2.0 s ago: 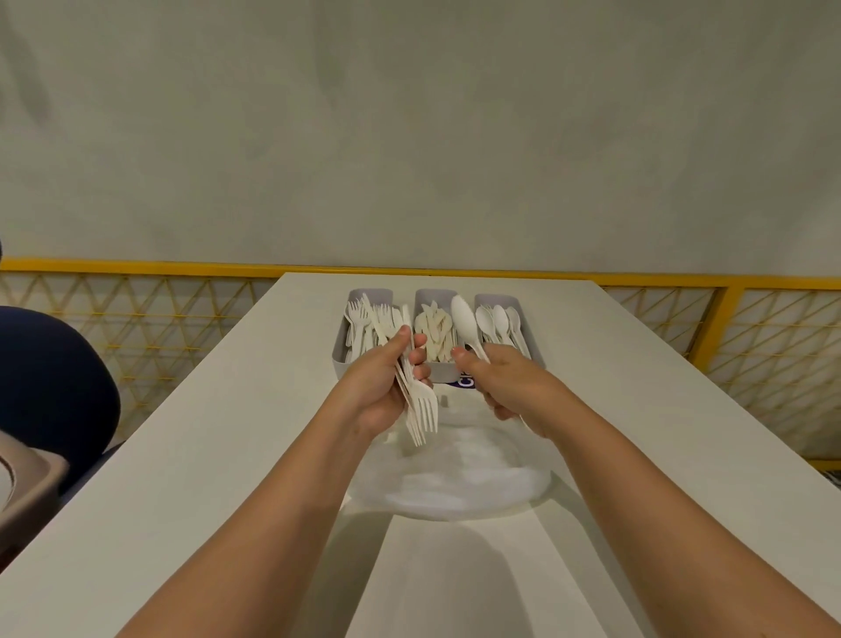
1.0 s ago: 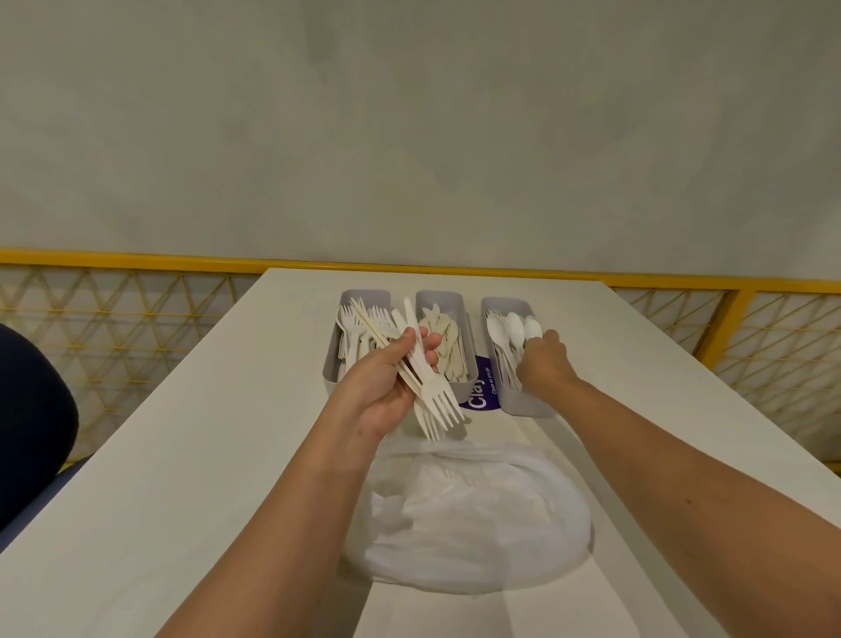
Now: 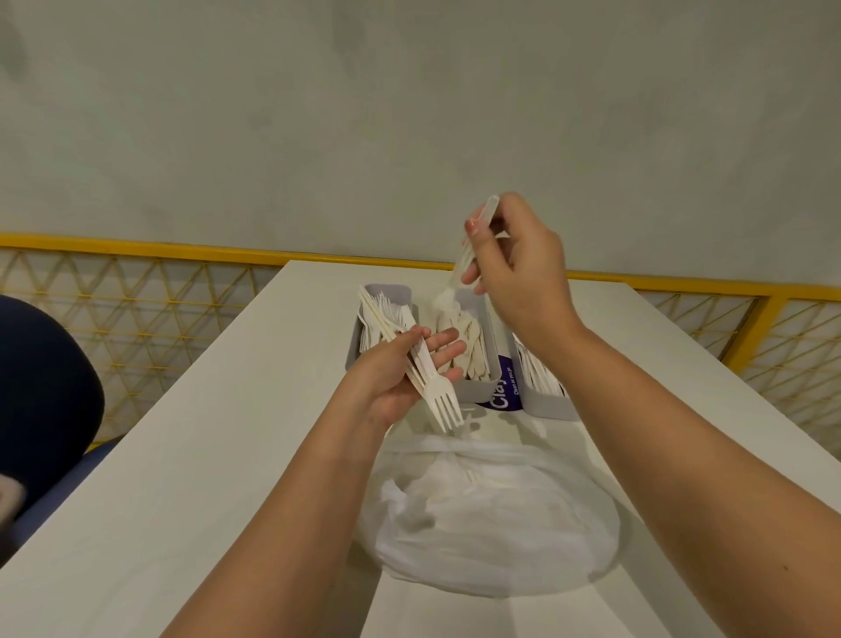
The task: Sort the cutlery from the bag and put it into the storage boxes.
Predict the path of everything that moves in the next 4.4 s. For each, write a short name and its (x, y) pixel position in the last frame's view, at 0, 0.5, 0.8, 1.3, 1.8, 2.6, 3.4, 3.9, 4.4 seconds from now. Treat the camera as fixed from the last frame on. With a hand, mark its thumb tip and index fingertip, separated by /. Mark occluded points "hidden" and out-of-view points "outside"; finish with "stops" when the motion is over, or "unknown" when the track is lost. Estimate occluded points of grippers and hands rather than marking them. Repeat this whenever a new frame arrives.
bunch of white plastic cutlery: (415, 358) (402, 356) (400, 350) (389, 361) (421, 351) (355, 357) (344, 350) (380, 360) (429, 352)
white plastic forks: (468, 253) (456, 287) (450, 306) (440, 337) (457, 350) (427, 319) (384, 338) hidden hidden
cream plastic knife: hidden hidden hidden hidden hidden hidden (345, 344) (389, 327) (482, 270)
left hand: (426, 331)/(436, 334) (409, 309)/(445, 325) (413, 325)/(437, 326) (406, 334)/(415, 329) (445, 326)/(476, 344) (371, 325)/(392, 344) (351, 314)/(360, 331) (395, 309)/(422, 346) (418, 337)/(430, 342)
right hand: (472, 214)/(471, 228) (421, 356)/(404, 338) (426, 359)/(416, 346) (447, 312)/(441, 317) (436, 297)/(436, 299) (436, 267)/(430, 280) (383, 273)/(385, 288) (384, 301)/(372, 295) (510, 230)/(501, 234)

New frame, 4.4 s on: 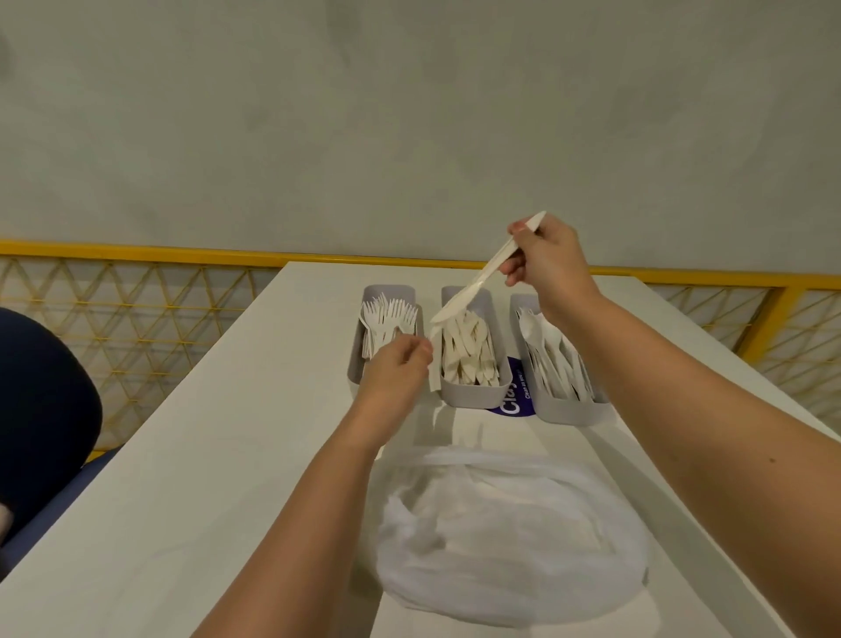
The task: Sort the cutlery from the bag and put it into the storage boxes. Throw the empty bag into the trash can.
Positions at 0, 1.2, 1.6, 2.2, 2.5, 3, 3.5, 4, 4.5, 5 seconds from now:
white plastic bag: (507, 535) (507, 535) (491, 547) (524, 550) (499, 527) (472, 487) (483, 485) (488, 484) (529, 431) (512, 452)
left hand: (423, 342)/(436, 346) (464, 367)/(468, 363) (430, 530)/(387, 475) (430, 606)/(485, 597) (346, 483)/(346, 478) (351, 440)/(354, 393) (305, 458)/(335, 445) (520, 518)/(466, 515) (322, 593)/(338, 545) (422, 405)/(471, 471)
right hand: (518, 226)/(509, 230) (510, 415)/(491, 397) (545, 547)/(538, 503) (597, 482)/(608, 471) (642, 587)/(647, 577) (626, 387)/(672, 463) (537, 424)/(514, 419) (547, 419)/(528, 407) (657, 293)/(591, 319) (681, 259)/(597, 308)

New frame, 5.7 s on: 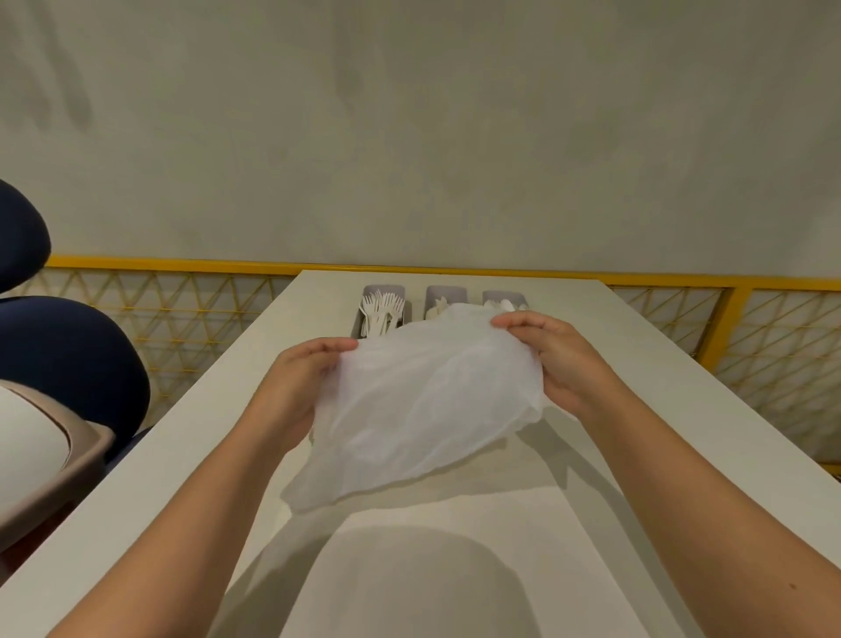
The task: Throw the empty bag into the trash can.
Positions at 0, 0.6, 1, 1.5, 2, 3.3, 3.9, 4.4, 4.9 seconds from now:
white plastic bag: (423, 401) (418, 369) (431, 417) (401, 343) (378, 357) (221, 339) outside (10, 484) hidden
white trash can swing lid: (29, 442) (29, 442) (29, 442) (29, 442) (29, 442) (29, 442) (29, 442) outside outside
left hand: (340, 354)/(359, 345) (315, 386)/(309, 381) (434, 371)/(418, 308) (410, 361)/(409, 328) (370, 387)/(381, 331) (238, 352)/(197, 298) outside (9, 486)/outside outside
right hand: (504, 328)/(490, 321) (512, 301)/(495, 295) (462, 271)/(457, 273) (402, 346)/(401, 311) (388, 372)/(373, 332) (255, 341)/(231, 300) (33, 387)/(9, 394) (22, 472)/outside (60, 379)/(51, 389)

